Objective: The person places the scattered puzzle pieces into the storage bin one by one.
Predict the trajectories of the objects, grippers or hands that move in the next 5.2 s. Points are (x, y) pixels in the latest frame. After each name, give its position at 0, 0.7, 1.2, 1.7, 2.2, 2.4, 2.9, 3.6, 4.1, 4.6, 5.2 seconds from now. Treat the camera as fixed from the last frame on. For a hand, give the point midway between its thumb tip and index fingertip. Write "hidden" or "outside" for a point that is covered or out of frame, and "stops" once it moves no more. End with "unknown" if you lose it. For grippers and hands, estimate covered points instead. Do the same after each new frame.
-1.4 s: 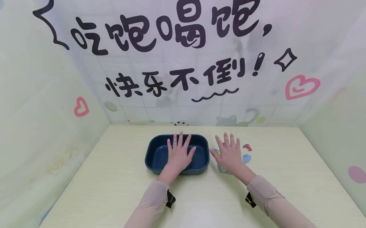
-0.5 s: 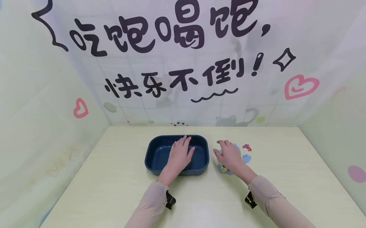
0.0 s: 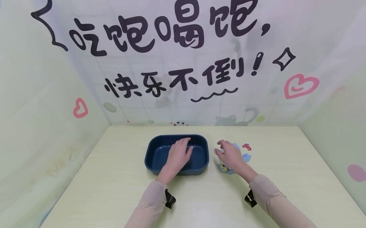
left hand: (186, 142) (180, 141) (173, 140) (165, 138) (159, 139) (156, 139) (149, 140) (146, 145) stops
right hand: (210, 146) (214, 147) (220, 147) (226, 147) (231, 147) (234, 147) (238, 148) (242, 148) (241, 146) (240, 147) (239, 148)

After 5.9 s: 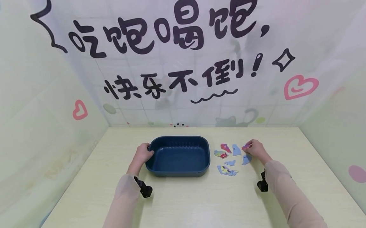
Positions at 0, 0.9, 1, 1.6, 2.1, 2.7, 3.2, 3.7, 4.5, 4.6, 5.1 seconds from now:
small pink and red puzzle piece: (246, 147) (242, 144) (239, 143) (227, 139) (218, 138) (212, 137) (205, 138) (198, 139) (189, 141) (188, 141) (182, 144)
right hand: (239, 148) (233, 145) (231, 144) (219, 140) (211, 138) (205, 138) (198, 139) (192, 140) (183, 140) (182, 140) (177, 144)

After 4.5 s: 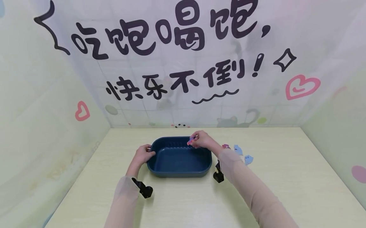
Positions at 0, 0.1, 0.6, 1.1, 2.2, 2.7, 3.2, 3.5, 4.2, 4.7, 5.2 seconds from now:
small pink and red puzzle piece: (190, 141) (190, 141) (184, 144) (177, 145) (169, 150) (169, 153) stops
right hand: (184, 141) (184, 141) (179, 144) (173, 145) (165, 149) (165, 149) (167, 145) (174, 143) (189, 139) (193, 138) (205, 139)

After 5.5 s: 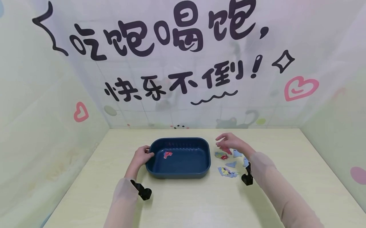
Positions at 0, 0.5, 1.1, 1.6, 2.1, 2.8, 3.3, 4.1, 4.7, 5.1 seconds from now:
light blue rounded puzzle piece: (246, 162) (246, 162) (246, 162) (246, 162) (247, 161) (247, 162) (249, 162) (242, 159) (235, 155) (228, 150)
right hand: (210, 142) (220, 144) (229, 147) (237, 153) (238, 160) (240, 162) (241, 164) (235, 159) (227, 156) (221, 151)

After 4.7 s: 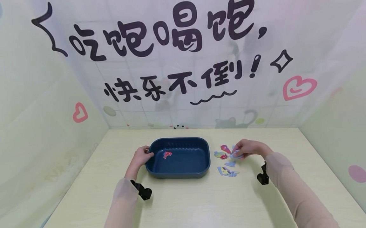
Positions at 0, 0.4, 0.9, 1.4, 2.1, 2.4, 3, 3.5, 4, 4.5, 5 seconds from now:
light blue rounded puzzle piece: (234, 154) (227, 149) (221, 145) (206, 144) (195, 145) (191, 147) (184, 150) (180, 152) stops
right hand: (227, 155) (220, 150) (213, 146) (199, 145) (189, 146) (185, 147) (178, 149) (176, 150) (174, 149) (176, 148) (179, 146)

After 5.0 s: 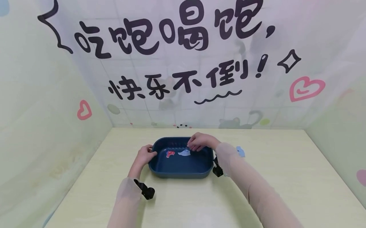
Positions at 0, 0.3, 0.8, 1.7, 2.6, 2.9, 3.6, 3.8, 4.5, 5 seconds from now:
light blue angular puzzle piece: (241, 151) (241, 151) (241, 151) (241, 151) (241, 152) (240, 152) (242, 148) (239, 146) (224, 135) (212, 135)
right hand: (182, 145) (190, 141) (205, 138) (230, 145) (234, 151) (233, 150) (233, 147) (232, 145) (215, 135) (204, 134)

